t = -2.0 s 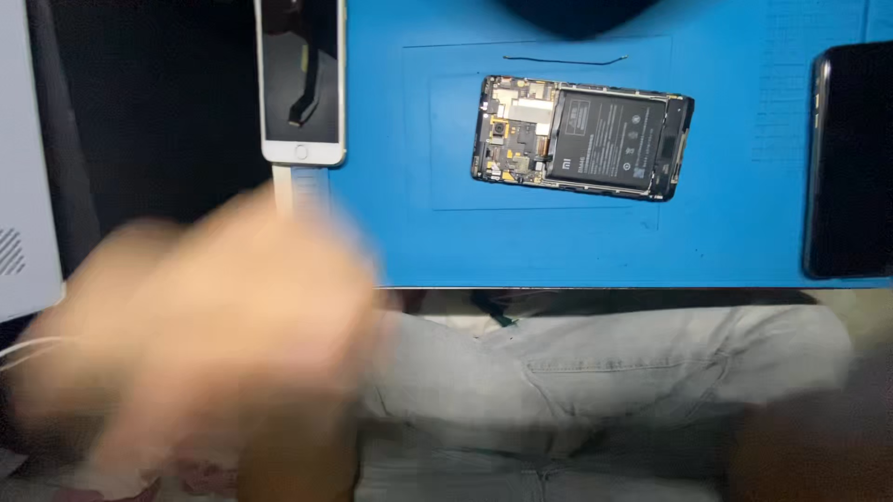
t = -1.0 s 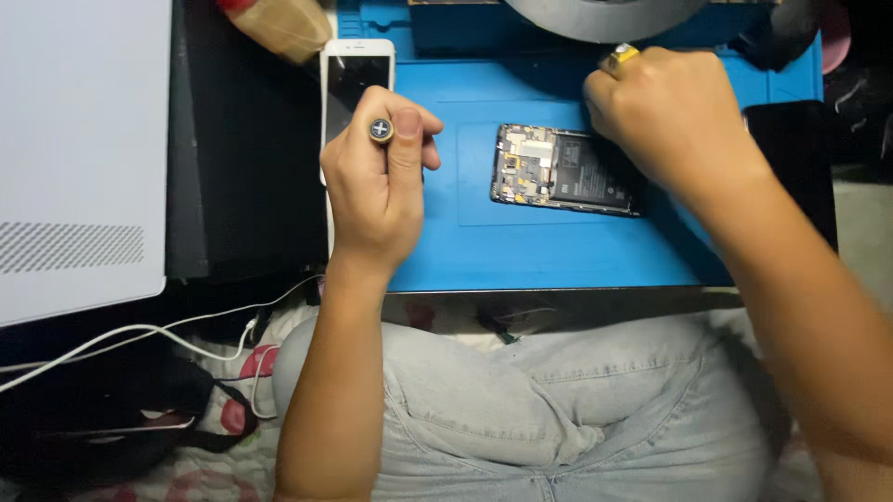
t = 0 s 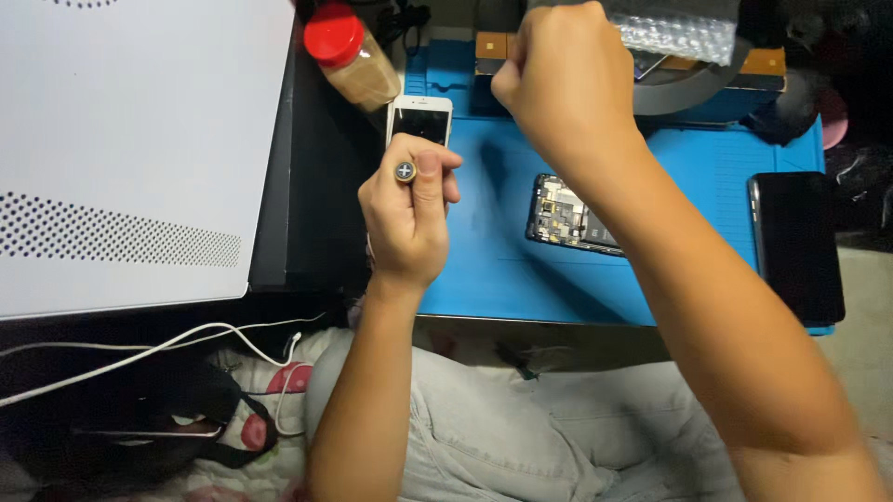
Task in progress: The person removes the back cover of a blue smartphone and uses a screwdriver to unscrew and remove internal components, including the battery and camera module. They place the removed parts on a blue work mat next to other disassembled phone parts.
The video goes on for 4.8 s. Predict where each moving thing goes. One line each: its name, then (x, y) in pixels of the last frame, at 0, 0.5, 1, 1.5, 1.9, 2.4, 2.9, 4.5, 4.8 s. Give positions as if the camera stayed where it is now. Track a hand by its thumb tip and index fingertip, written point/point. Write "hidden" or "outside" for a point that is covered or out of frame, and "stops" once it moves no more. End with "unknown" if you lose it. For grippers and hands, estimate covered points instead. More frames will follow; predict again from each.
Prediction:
opened Xiaomi phone with exposed battery: (578, 218) (578, 218) (578, 218) (578, 219) (599, 197) (554, 209) (478, 179) (482, 200) (482, 200)
bronze precision screwdriver: (405, 172) (407, 174) (441, 176) (478, 173) (555, 224) (478, 180) (405, 161) stops
bubble wrap pouch: (670, 28) (670, 28) (670, 28) (670, 28) (670, 28) (670, 28) (670, 28) (817, 134) outside
left hand: (425, 162)/(456, 173) (428, 165)/(457, 176) (463, 172)/(485, 193) (501, 172)/(508, 191) (587, 242)/(557, 247) (512, 192)/(500, 199) (439, 160)/(439, 176) (439, 147)/(440, 156) (442, 151)/(444, 157)
right hand: (532, 76)/(531, 77) (522, 58)/(532, 29) (600, 186)/(617, 192) (601, 266)/(611, 196) (601, 248)/(639, 155) (538, 255)/(593, 159) (444, 197)/(520, 148) (891, 225)/outside outside

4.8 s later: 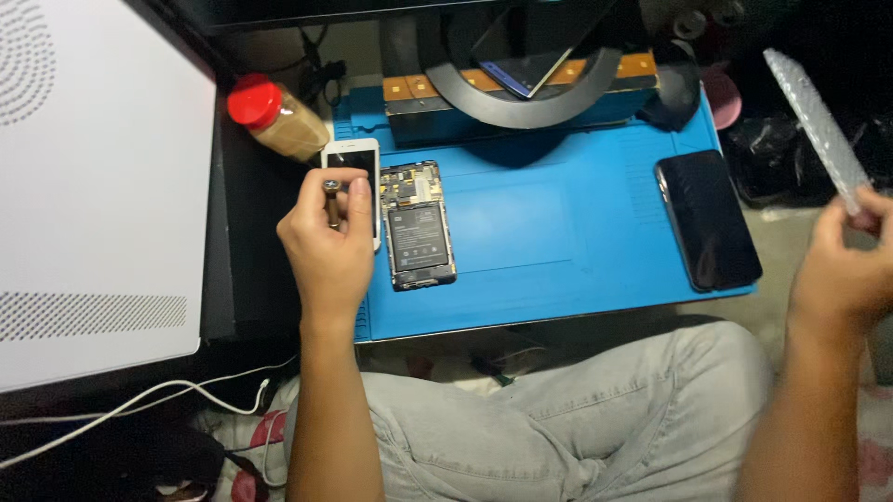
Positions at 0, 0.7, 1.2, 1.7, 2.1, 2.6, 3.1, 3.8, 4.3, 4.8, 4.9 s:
bronze precision screwdriver: (332, 204) (336, 202) (326, 206) (338, 201) (339, 203) (341, 203) (351, 202) (459, 155) (554, 263) (559, 302) (559, 299)
bubble wrap pouch: (816, 125) (793, 266) (546, 396) hidden hidden hidden hidden hidden hidden hidden hidden
blue smartphone body: (537, 45) (537, 45) (537, 45) (537, 45) (537, 45) (516, 40) (600, 50) (538, 168) (612, 184) (604, 196) (608, 192)
left hand: (360, 187)/(364, 192) (360, 189)/(367, 191) (355, 190)/(361, 196) (366, 190)/(370, 196) (366, 192)/(371, 194) (369, 195)/(373, 194) (380, 195)/(385, 196) (498, 165)/(492, 122) (575, 284)/(575, 245) (553, 287)/(574, 267) (554, 281)/(576, 263)
right hand: (848, 210)/(858, 199) (835, 314)/(823, 330) (602, 377)/(587, 365) (590, 259)/(586, 248) (600, 17)/(646, 36) outside (684, 62)/(695, 78) (503, 263)/(537, 145) (638, 189)/(553, 205) (615, 200)/(563, 200) (614, 201)/(560, 208)

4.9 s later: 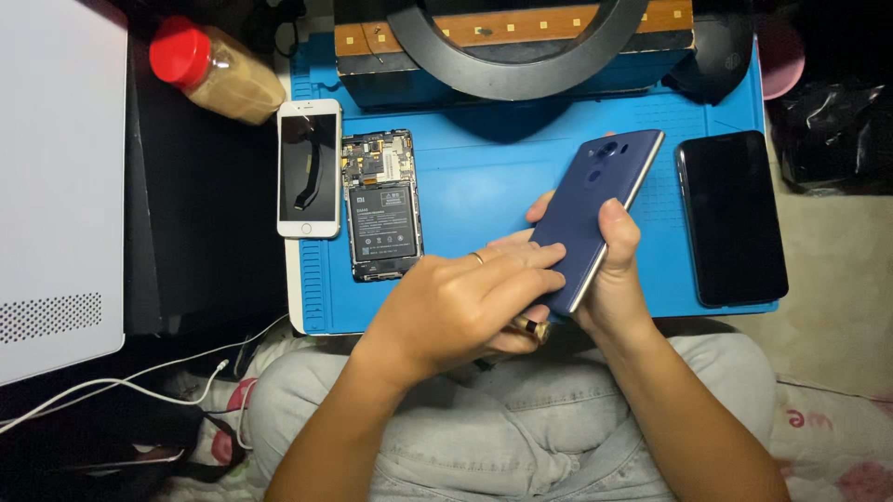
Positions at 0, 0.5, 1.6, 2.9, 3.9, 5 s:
bronze precision screwdriver: (530, 326) (557, 361) (527, 327) (555, 331) (240, 178) (264, 171)
blue smartphone body: (593, 220) (593, 216) (593, 224) (600, 227) (519, 240) (513, 234)
blue phone back cover: (593, 219) (590, 215) (589, 222) (603, 214) (377, 100) (423, 125)
left hand: (528, 302)/(555, 286) (561, 314)/(569, 305) (551, 314)/(570, 280) (546, 262)/(584, 260) (284, 154)/(261, 110) (316, 169)/(307, 122)
right hand: (613, 210)/(551, 206) (607, 210)/(534, 233) (612, 214)/(552, 202) (649, 207)/(599, 165) (564, 243)/(559, 178) (536, 285)/(511, 218)

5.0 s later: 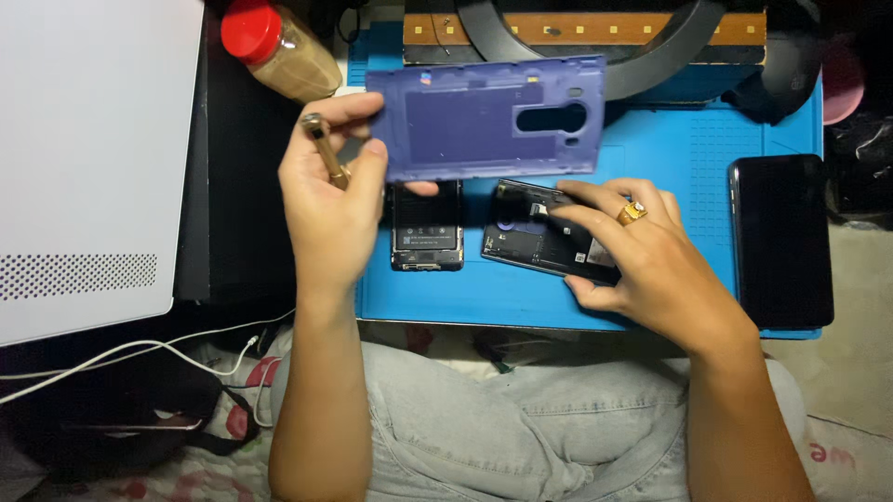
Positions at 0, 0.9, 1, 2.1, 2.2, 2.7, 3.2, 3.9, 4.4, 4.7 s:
bronze precision screwdriver: (326, 151) (423, 208) (421, 206) (367, 157) (382, 155) (534, 224) (470, 197) (521, 22) (399, 132) (355, 151)
blue smartphone body: (565, 234) (627, 236) (604, 236) (564, 229) (564, 233) (658, 204) (683, 240) (572, 234) (574, 226) (572, 227)
blue phone back cover: (486, 119) (521, 209) (511, 222) hidden hidden (573, 246) (535, 195) (614, 34) (602, 46) (602, 46)
left hand: (375, 153)/(374, 105) (453, 210)/(466, 170) (482, 219)/(494, 181) (399, 155)/(437, 189) (414, 158)/(444, 192) (532, 278)/(545, 203) (485, 252)/(483, 181) (550, 84)/outside (432, 122)/(471, 149) (386, 141)/(420, 156)
right hand: (572, 290)/(555, 219) (619, 298)/(629, 181) (603, 295)/(612, 184) (552, 287)/(553, 208) (553, 286)/(555, 207) (636, 247)/(685, 187) (642, 300)/(706, 231) (554, 288)/(585, 243) (558, 279)/(569, 231) (549, 280)/(555, 197)

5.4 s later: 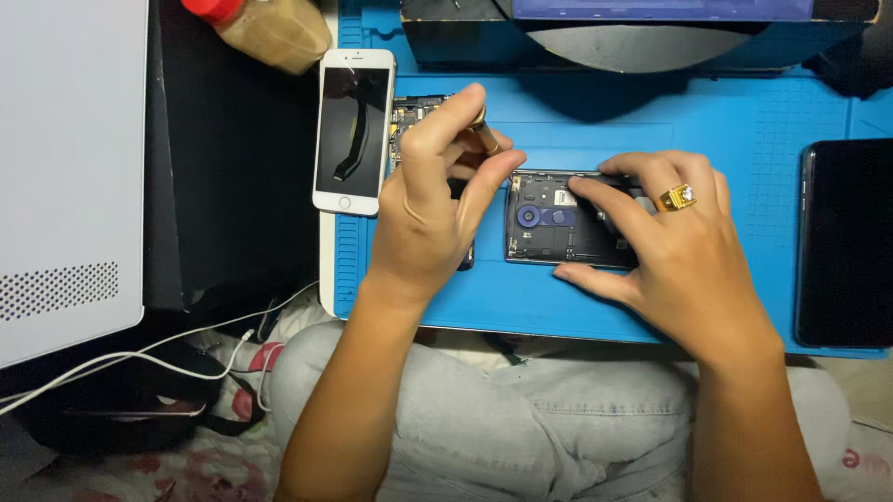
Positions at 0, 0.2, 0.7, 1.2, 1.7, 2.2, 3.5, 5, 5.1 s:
bronze precision screwdriver: (487, 138) (490, 140) (524, 158) (519, 150) (521, 151) (521, 153) (491, 134) (517, 148) (523, 151)
blue smartphone body: (589, 220) (591, 220) (594, 222) (598, 221) (611, 224) stops
left hand: (516, 169)/(471, 108) (519, 169)/(475, 109) (521, 179)/(536, 135) (520, 174)/(519, 122) (520, 172)/(528, 121) (521, 174)/(526, 125) (505, 168)/(478, 90) (515, 171)/(532, 111) (517, 176)/(537, 117)
right hand: (560, 280)/(578, 190) (559, 279)/(578, 191) (559, 278)/(578, 191) (564, 279)/(584, 184) (677, 227)/(669, 178) (833, 176)/(810, 178) (805, 178)/(770, 173) (782, 175)/(739, 174) (751, 174)/(720, 177)

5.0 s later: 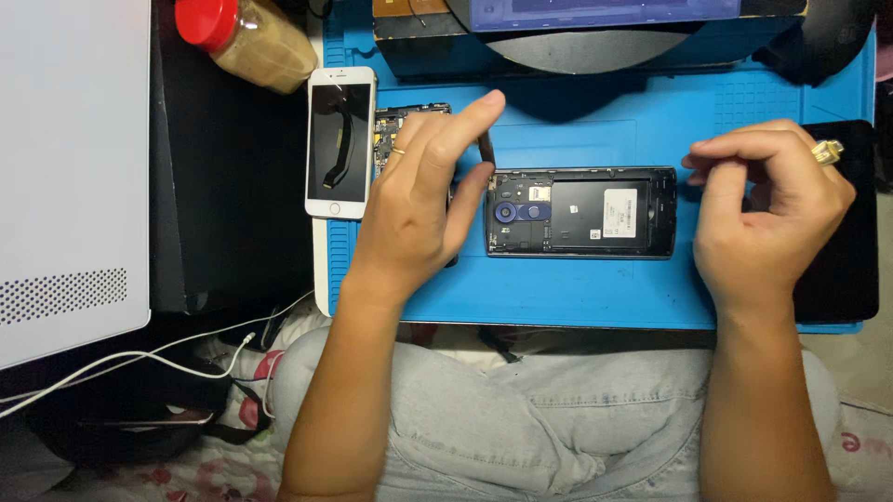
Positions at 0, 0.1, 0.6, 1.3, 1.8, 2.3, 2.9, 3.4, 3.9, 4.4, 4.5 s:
bronze precision screwdriver: (486, 145) (490, 147) (465, 135) (453, 89) (380, 114) (460, 152) (477, 146) (512, 158) (507, 152) (517, 149) (508, 149)
left hand: (487, 168)/(492, 110) (490, 172)/(497, 114) (484, 165)/(447, 95) (476, 111)/(470, 94) (423, 129)/(410, 112) (481, 178)/(440, 116) (493, 173)/(465, 116) (509, 178)/(525, 132) (505, 173)/(521, 121) (513, 165)/(526, 113) (512, 164)/(519, 108)
right hand: (737, 159)/(697, 161) (709, 160)/(681, 164) (620, 190)/(620, 175) (630, 193)/(626, 172) (618, 199)/(615, 179) (590, 219)/(592, 180) (589, 215)/(590, 180) (624, 171)/(676, 138) (603, 189)/(663, 139) (553, 263)/(571, 179) (554, 264)/(571, 179)

